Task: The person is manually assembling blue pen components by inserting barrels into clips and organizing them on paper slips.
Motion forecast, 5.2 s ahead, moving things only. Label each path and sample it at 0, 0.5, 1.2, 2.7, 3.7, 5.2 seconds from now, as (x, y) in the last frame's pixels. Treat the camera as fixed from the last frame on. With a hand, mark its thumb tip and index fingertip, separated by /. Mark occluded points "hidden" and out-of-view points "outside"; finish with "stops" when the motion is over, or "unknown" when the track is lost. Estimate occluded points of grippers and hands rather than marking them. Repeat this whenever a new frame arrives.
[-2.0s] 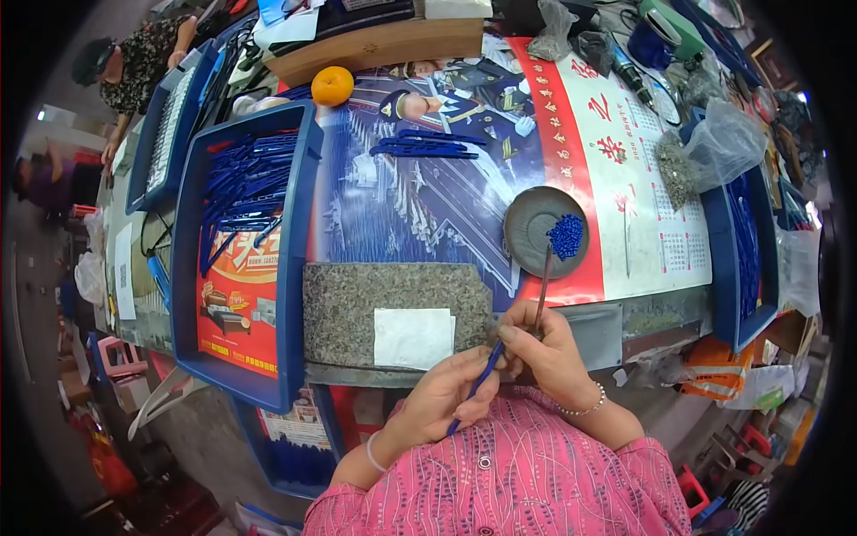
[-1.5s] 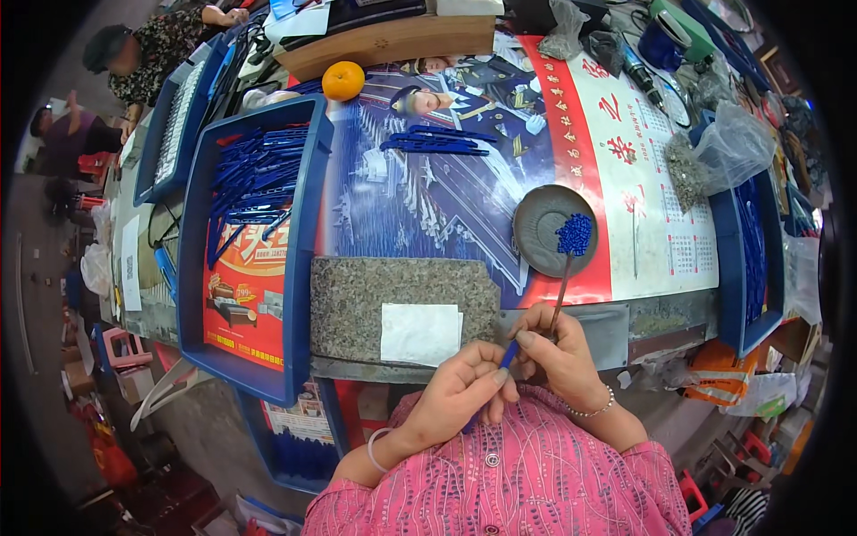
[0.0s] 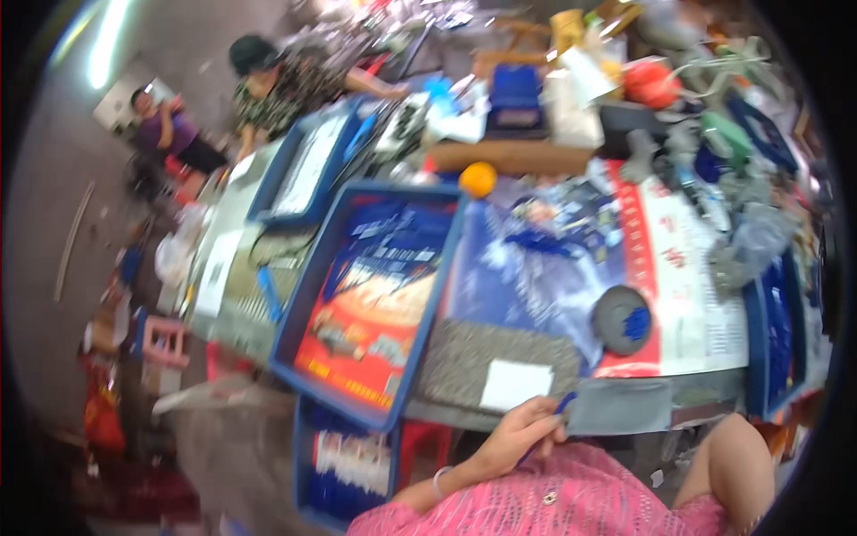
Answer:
blue plastic stem with curved tip: (552, 421) (535, 422) (542, 435) (536, 429) (548, 428) (566, 435)
long screwdriver with brown handle: hidden hidden (597, 389) (595, 379) (596, 397) (601, 418)
left hand: (554, 419)/(562, 412) (542, 414)/(551, 412) (549, 420)/(563, 424) (549, 410)/(560, 416) (552, 409)/(566, 415) (562, 429)/(563, 442)

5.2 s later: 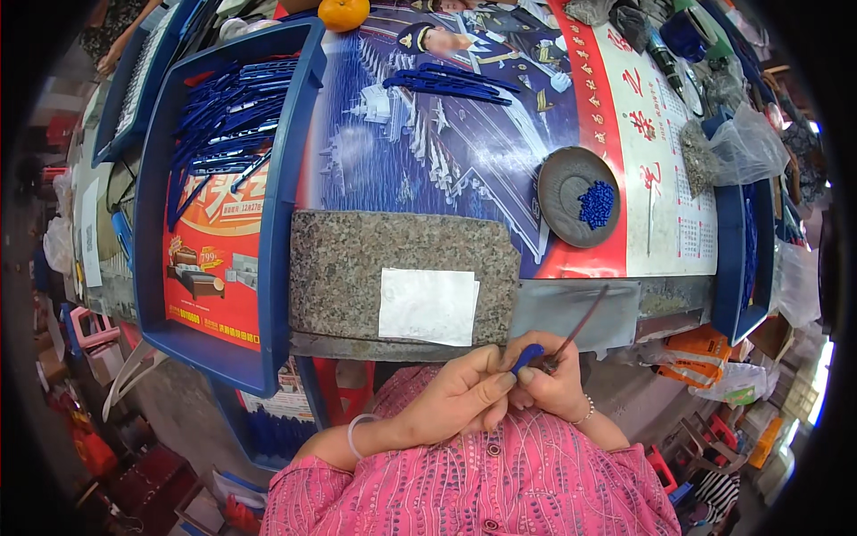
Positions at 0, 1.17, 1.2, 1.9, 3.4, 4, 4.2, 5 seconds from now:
blue plastic stem with curved tip: (514, 373) (502, 358) (502, 358) (495, 361) (471, 366) (428, 314) (415, 316) (417, 303)
long screwdriver with brown handle: (562, 347) (567, 317) (567, 320) (563, 329) (536, 310) (518, 228) (544, 213) (623, 167)
left hand: (510, 370)/(512, 384) (491, 353)/(504, 366) (492, 355)/(504, 365) (494, 367)/(504, 352) (475, 341)/(493, 351) (431, 315)/(444, 311) (420, 313)/(438, 308) (427, 307)/(447, 296)
right hand: (518, 370)/(508, 363) (519, 343)/(500, 330) (520, 342)/(502, 329) (519, 340)/(503, 326) (496, 326)/(485, 323) (541, 266)/(544, 210) (607, 216)/(615, 176) (557, 195)/(548, 160)

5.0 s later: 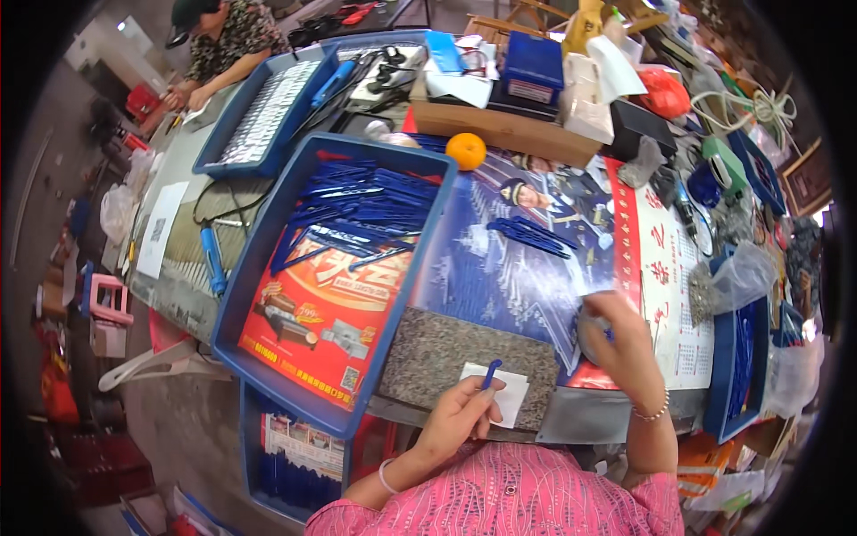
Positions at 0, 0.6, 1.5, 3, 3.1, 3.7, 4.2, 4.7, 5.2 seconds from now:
blue plastic stem with curved tip: (482, 390) (489, 390) (489, 391) (504, 360) (502, 360) (507, 364) stops
left hand: (490, 393)/(504, 388) (495, 395)/(508, 384) (495, 396)/(509, 385) (514, 357)/(514, 359) (513, 358)/(512, 358) (515, 363)/(510, 365) (511, 369)/(512, 363) stops
right hand: (594, 327)/(592, 304) (356, 338)/(352, 338) (358, 395)/(357, 396) (531, 370)/(530, 362) (530, 370)/(529, 364) (536, 361)/(532, 380) (528, 370)/(530, 391) (521, 372)/(526, 389) (531, 374)/(532, 399)

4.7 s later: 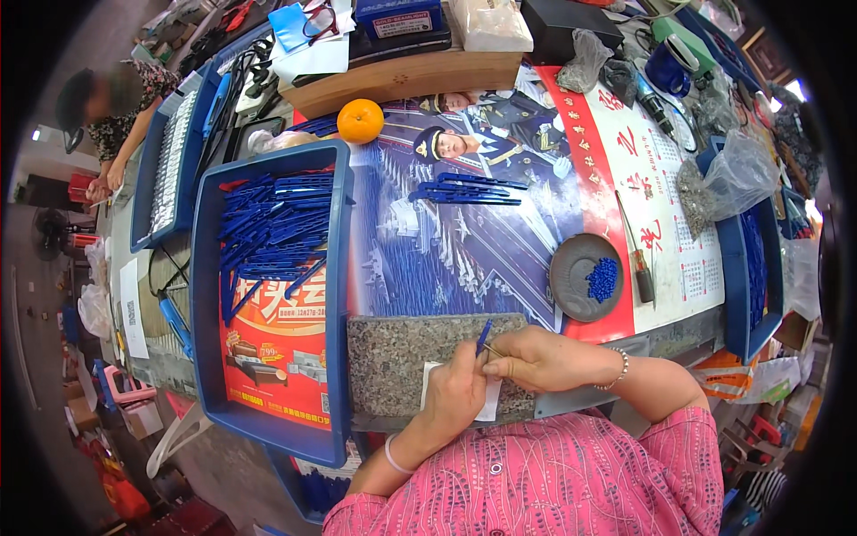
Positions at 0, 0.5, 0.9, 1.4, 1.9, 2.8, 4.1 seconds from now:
thin metal pin tool: (498, 354) (500, 347) (499, 344) (500, 350) (499, 345) (507, 345) (490, 338)
right hand: (486, 367)/(502, 376) (501, 362)/(514, 383) (497, 353)/(510, 368) (501, 351)/(513, 352) (499, 340)/(512, 350) (497, 361)/(519, 348) (492, 340)/(502, 345)

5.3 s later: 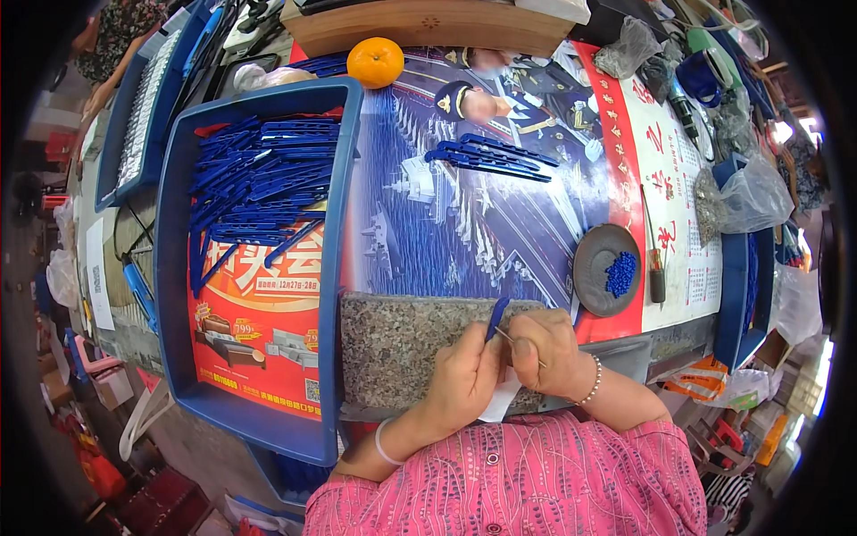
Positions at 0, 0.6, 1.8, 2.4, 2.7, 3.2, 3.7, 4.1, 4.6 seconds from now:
blue plastic stem with curved tip: (486, 338) (491, 344) (484, 333) (477, 369) (403, 383) (469, 406) (509, 391) stops
thin metal pin tool: (513, 342) (516, 343) (528, 332) (535, 352) (538, 362) (543, 377) (543, 404) (543, 413) (538, 398)
white paper slips: (487, 390) (487, 390) (487, 390) (487, 390) (472, 385) (422, 362) stops
left hand: (497, 342)/(496, 345) (499, 347)/(496, 346) (489, 334)/(503, 344) (479, 367)/(496, 372) (408, 380)/(424, 385) (473, 409)/(491, 406) (525, 390)/(528, 399) (524, 398)/(526, 404) (513, 394)/(526, 400)
right hand: (507, 340)/(520, 344) (511, 343)/(518, 345) (526, 334)/(517, 327) (517, 400)/(501, 388) (483, 414)/(467, 404) (534, 384)/(514, 373) (546, 416)/(545, 397) (533, 432)/(539, 410) (536, 412)/(543, 402)

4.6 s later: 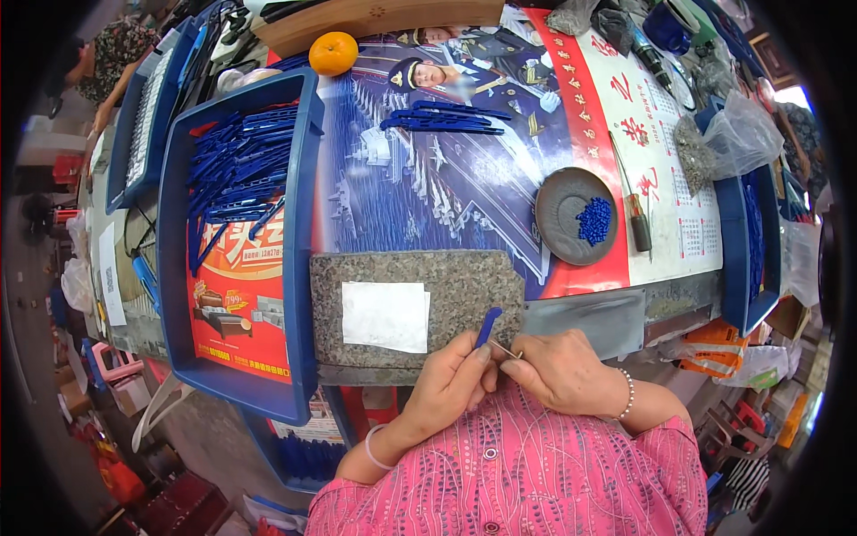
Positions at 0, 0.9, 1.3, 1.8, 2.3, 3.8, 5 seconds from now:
blue plastic stem with curved tip: (478, 347) (475, 347) (477, 345) (478, 349) (480, 349) (493, 349) (387, 383)
left hand: (483, 350)/(499, 357) (482, 351)/(480, 343) (483, 351)/(479, 341) (484, 359)/(478, 345) (484, 359)/(478, 348) (487, 362)/(483, 353) (386, 390)/(405, 370)
right hand: (507, 368)/(519, 361) (492, 366)/(510, 353) (492, 361)/(511, 349) (493, 366)/(502, 355) (491, 369)/(504, 358) (489, 362)/(509, 363) (325, 240)/(342, 220)

